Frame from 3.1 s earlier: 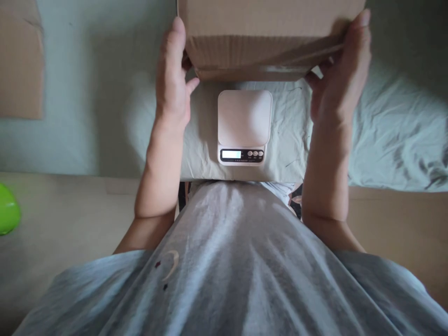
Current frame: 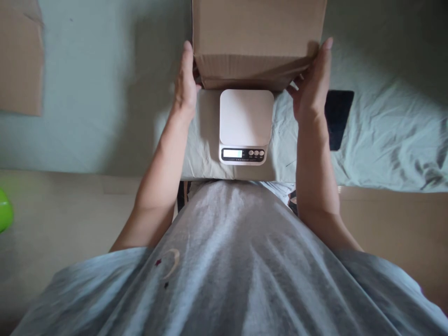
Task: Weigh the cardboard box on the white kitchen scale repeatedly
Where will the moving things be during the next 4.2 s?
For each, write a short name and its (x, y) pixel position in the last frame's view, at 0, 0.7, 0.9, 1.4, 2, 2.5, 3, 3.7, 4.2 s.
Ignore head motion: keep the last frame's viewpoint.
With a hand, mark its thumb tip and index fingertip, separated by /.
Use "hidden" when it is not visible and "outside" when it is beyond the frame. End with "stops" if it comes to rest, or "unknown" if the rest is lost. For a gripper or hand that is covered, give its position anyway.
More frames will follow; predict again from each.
closed brown cardboard box: (256, 39) (266, 73) (265, 80) (265, 79) (269, 71) (260, 40) (257, 46) (268, 40) (268, 82)
right hand: (332, 45)/(303, 42) (341, 127)/(314, 115) (338, 126)/(312, 113) (348, 130)/(311, 116) (356, 105)/(325, 93) (333, 38)/(312, 41) (333, 56)/(306, 61) (349, 40)/(328, 34) (334, 128)/(321, 111)

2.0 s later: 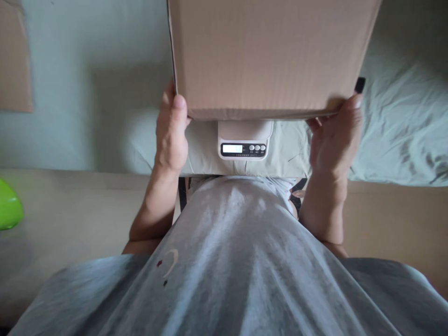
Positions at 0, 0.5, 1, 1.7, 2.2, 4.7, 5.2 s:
closed brown cardboard box: (270, 56) (261, 20) (257, 28) (269, 19) (269, 68) (261, 15) (261, 15)
left hand: (173, 95)/(182, 69) (183, 16)/(185, 15) (165, 50)/(177, 43) (174, 43)/(176, 14) (188, 129)/(191, 110) (171, 52)/(176, 38) (188, 61)/(194, 55)
right hand: (368, 92)/(333, 80) (345, 14)/(320, 19) (343, 36)/(313, 43) (363, 15)/(338, 9) (341, 120)/(327, 100) unknown

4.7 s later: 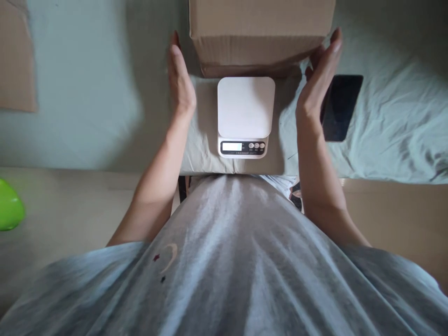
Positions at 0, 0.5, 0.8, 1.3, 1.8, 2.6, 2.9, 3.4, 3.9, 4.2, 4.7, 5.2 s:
closed brown cardboard box: (259, 32) (259, 32) outside (266, 38) (260, 71) (258, 71) (266, 59) (268, 3) (256, 22) (256, 22) (265, 9) (256, 64)
left hand: (171, 51)/(176, 38) (188, 61)/(194, 55) unknown

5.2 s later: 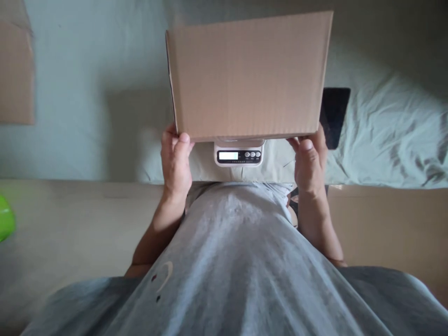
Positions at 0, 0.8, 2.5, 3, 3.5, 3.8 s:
closed brown cardboard box: (248, 79) (247, 81) (244, 54) (246, 64) (249, 80) (250, 84)
left hand: (185, 134)/(184, 123) (164, 128)/(179, 121) unknown
right hand: (303, 144)/(299, 115) (318, 129)/(297, 117) (316, 39)/(300, 39) unknown

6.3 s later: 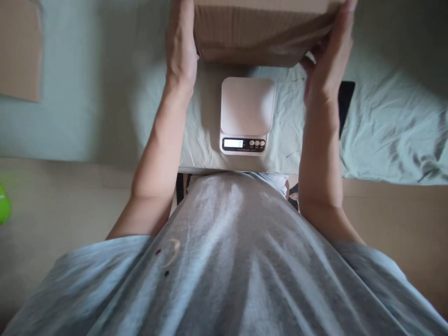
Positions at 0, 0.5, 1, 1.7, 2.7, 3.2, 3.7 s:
closed brown cardboard box: (262, 26) (268, 71) (267, 76) (266, 76) (262, 50) (260, 43) (274, 47)
left hand: (175, 4)/outside (195, 108)/(194, 86) (174, 103)/(195, 95) (177, 109)/(196, 105) unknown
right hand: (352, 5)/(329, 1) (339, 109)/(319, 102) (353, 113)/(308, 108) (346, 112)/(312, 105) unknown

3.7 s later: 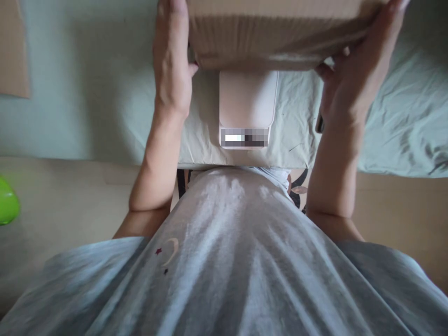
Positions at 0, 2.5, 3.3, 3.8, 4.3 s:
closed brown cardboard box: (277, 28) (261, 28) (272, 26) (269, 62) (268, 59)
right hand: (391, 0)/outside (347, 27)/(323, 23) outside (344, 101)/(318, 103) (350, 101)/(318, 95)

